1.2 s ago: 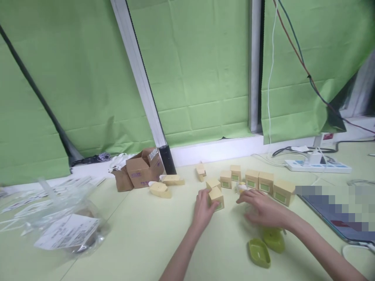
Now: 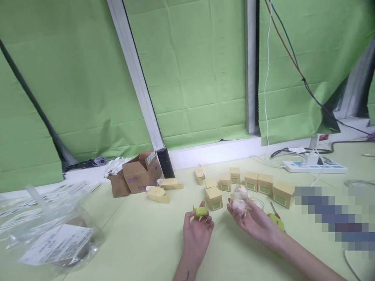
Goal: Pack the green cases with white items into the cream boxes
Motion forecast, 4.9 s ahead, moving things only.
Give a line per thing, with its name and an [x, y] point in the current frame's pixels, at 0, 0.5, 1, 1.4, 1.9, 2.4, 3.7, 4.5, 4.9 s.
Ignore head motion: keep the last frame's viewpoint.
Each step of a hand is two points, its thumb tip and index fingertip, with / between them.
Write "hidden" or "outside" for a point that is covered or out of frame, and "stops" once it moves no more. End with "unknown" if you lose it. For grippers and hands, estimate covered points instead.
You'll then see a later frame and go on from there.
green plastic case: [200, 212] [206, 216] [210, 224] [213, 226] [213, 221] [228, 226] [221, 223] [230, 224] [234, 234]
white rounded item: [238, 207] [239, 208] [240, 210] [241, 211] [239, 210] [232, 208] [241, 226] [245, 223] [249, 229]
clear plastic cup: [238, 206] [235, 226] [237, 229] stops
small yellow loop: hidden hidden hidden hidden [250, 214] [235, 219] [228, 224] [235, 229] [239, 232]
left hand: [198, 211]/[203, 203] [205, 215]/[208, 206] [207, 218]/[213, 215] [211, 218]/[216, 222] [208, 217]/[212, 214] [240, 229]/[238, 226] [214, 210]/[227, 220] [230, 225]/[234, 227] [234, 227]/[239, 233]
right hand: [241, 196]/[231, 202] [229, 213]/[234, 221] [226, 224]/[234, 223] [236, 200]/[237, 207] [241, 204]/[235, 198] [235, 199]/[228, 198] [231, 226]/[227, 223] [236, 225]/[233, 225] [239, 233]/[238, 234]

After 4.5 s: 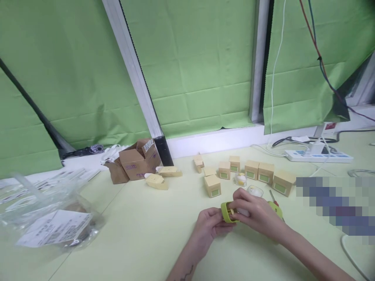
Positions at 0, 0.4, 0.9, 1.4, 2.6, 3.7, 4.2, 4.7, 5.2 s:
green plastic case: [228, 212] [231, 222] [229, 219] [233, 220] [223, 218] [222, 217] [224, 218] [235, 206] [232, 222]
white rounded item: [243, 212] [247, 217] [258, 211] [248, 220] [226, 213] [222, 214] [224, 215] hidden hidden
clear plastic cup: [237, 219] [237, 219] [237, 219] [237, 219] [237, 219] [237, 219] [237, 219] [234, 226] [230, 230]
small yellow loop: [232, 217] [236, 220] [230, 219] [233, 220] hidden hidden hidden [241, 202] hidden
left hand: [227, 213]/[232, 215] [231, 215]/[237, 221] [234, 226]/[236, 220] [228, 219]/[226, 218] [217, 203]/[234, 222] [219, 207]/[227, 208] [215, 204]/[220, 202] [247, 246]/[232, 209] [240, 238]/[226, 219]
right hand: [233, 212]/[230, 212] [236, 221]/[235, 222] [241, 230]/[227, 199] [233, 225]/[228, 211] [228, 221]/[215, 203] [228, 225]/[217, 202] [229, 227]/[222, 206] [233, 210]/[231, 199] [232, 230]/[221, 216]

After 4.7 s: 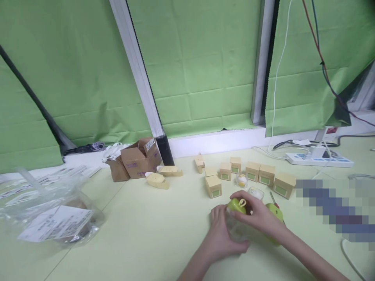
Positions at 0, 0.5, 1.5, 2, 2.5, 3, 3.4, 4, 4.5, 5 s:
cream box with green label: [157, 181] [157, 181] [154, 190] [237, 224] [229, 225] [231, 227] [232, 229] [215, 212] [218, 210] [225, 215]
green plastic case: [237, 207] [233, 223] [230, 223] [240, 187] hidden hidden hidden hidden hidden hidden
left hand: [247, 247]/[233, 210] [241, 239]/[227, 220] [159, 181]/[152, 177] [238, 237]/[227, 198] [229, 226]/[226, 204] [230, 229]/[226, 205] [230, 226]/[226, 206] [214, 205]/[214, 205] [219, 210]/[216, 204] [230, 229]/[223, 207]
right hand: [235, 211]/[232, 200] [233, 230]/[222, 216] [231, 229]/[221, 215] [240, 190]/[236, 182] [236, 196]/[231, 198] unknown

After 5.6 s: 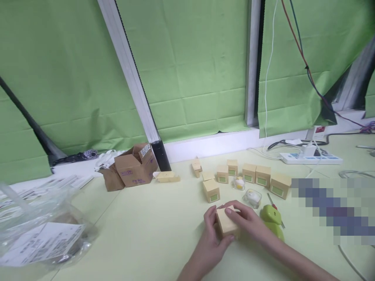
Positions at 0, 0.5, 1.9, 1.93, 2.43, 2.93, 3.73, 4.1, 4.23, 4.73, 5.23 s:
cream box with green label: [226, 222] [227, 223] [204, 203] stops
cream box with green label: [167, 177] [167, 177] [161, 180] [160, 182] [158, 181] [165, 194] stops
cream box with open flap: [196, 167] [196, 167] [183, 169] [182, 169] [175, 204] [181, 210] stops
green plastic case: [275, 231] [275, 231] [275, 231] [275, 231] [275, 231] [281, 235] [240, 233] [230, 222] [226, 216] [226, 208] [236, 210]
small yellow loop: hidden hidden hidden hidden hidden hidden hidden [240, 185] [237, 187] [230, 207] hidden
left hand: [231, 237]/[217, 208] [231, 238]/[220, 210] [172, 194]/[174, 183] [172, 196]/[174, 186] [161, 186]/[162, 182] [172, 200]/[170, 189] [234, 222]/[234, 217] [219, 212]/[226, 210] [217, 211]/[224, 210] [227, 216]/[224, 205] [229, 215]/[232, 210]

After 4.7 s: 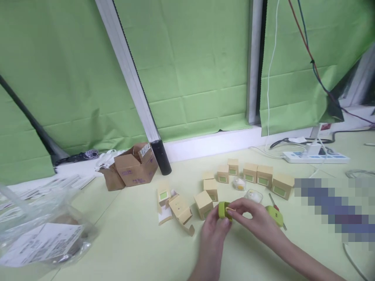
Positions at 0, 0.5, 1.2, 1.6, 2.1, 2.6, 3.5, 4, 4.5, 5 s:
green plastic case: [224, 211] [232, 214] [230, 215] [234, 223] [236, 232] [229, 214] [223, 214] stops
white rounded item: [239, 183] [239, 183] [239, 183] [239, 183] [239, 183] [240, 188] [242, 199] [241, 210] [240, 216] [253, 198]
clear plastic cup: [239, 185] [239, 185] [239, 185] [239, 185] [239, 185] [238, 182] [240, 202] [239, 213] [239, 226] [239, 234]
small yellow loop: [230, 209] hidden hidden hidden [234, 232] [229, 214] [221, 214] stops
left hand: [227, 218]/[224, 206] [228, 217]/[232, 212] [225, 216]/[230, 213] [233, 223]/[233, 226] [231, 231]/[231, 229] [220, 214]/[224, 207] [215, 213]/[215, 205] [214, 213]/[214, 204] [214, 212]/[215, 205] [215, 209]/[220, 204]
right hand: [230, 210]/[228, 210] [233, 213]/[232, 219] [233, 214]/[229, 220] [236, 217]/[235, 226] [238, 244]/[227, 221] [232, 184]/[230, 176] [234, 205]/[238, 200] [232, 223]/[240, 209] [233, 220]/[236, 215] [239, 193]/[242, 198]

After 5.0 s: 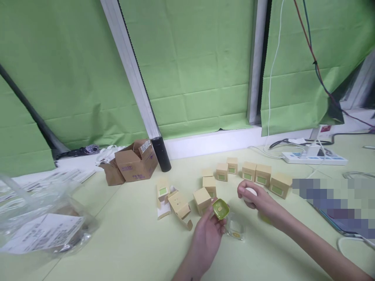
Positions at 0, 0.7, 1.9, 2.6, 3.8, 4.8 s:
green plastic case: [221, 208] [224, 220] [220, 217] [224, 217] [235, 221] [233, 225]
white rounded item: [250, 195] [227, 213] hidden [228, 214] hidden hidden
small yellow loop: [220, 208] hidden hidden hidden [235, 216] hidden
left hand: [213, 205]/[217, 200] [220, 211]/[230, 213] [218, 213]/[225, 210] [221, 213]/[226, 203] [242, 245]/[228, 218] [161, 190]/[152, 188]
right hand: [237, 190]/[240, 194] [228, 221]/[219, 208] [229, 229]/[221, 227] [226, 225]/[222, 216] [238, 231]/[223, 219] [239, 235]/[220, 214]

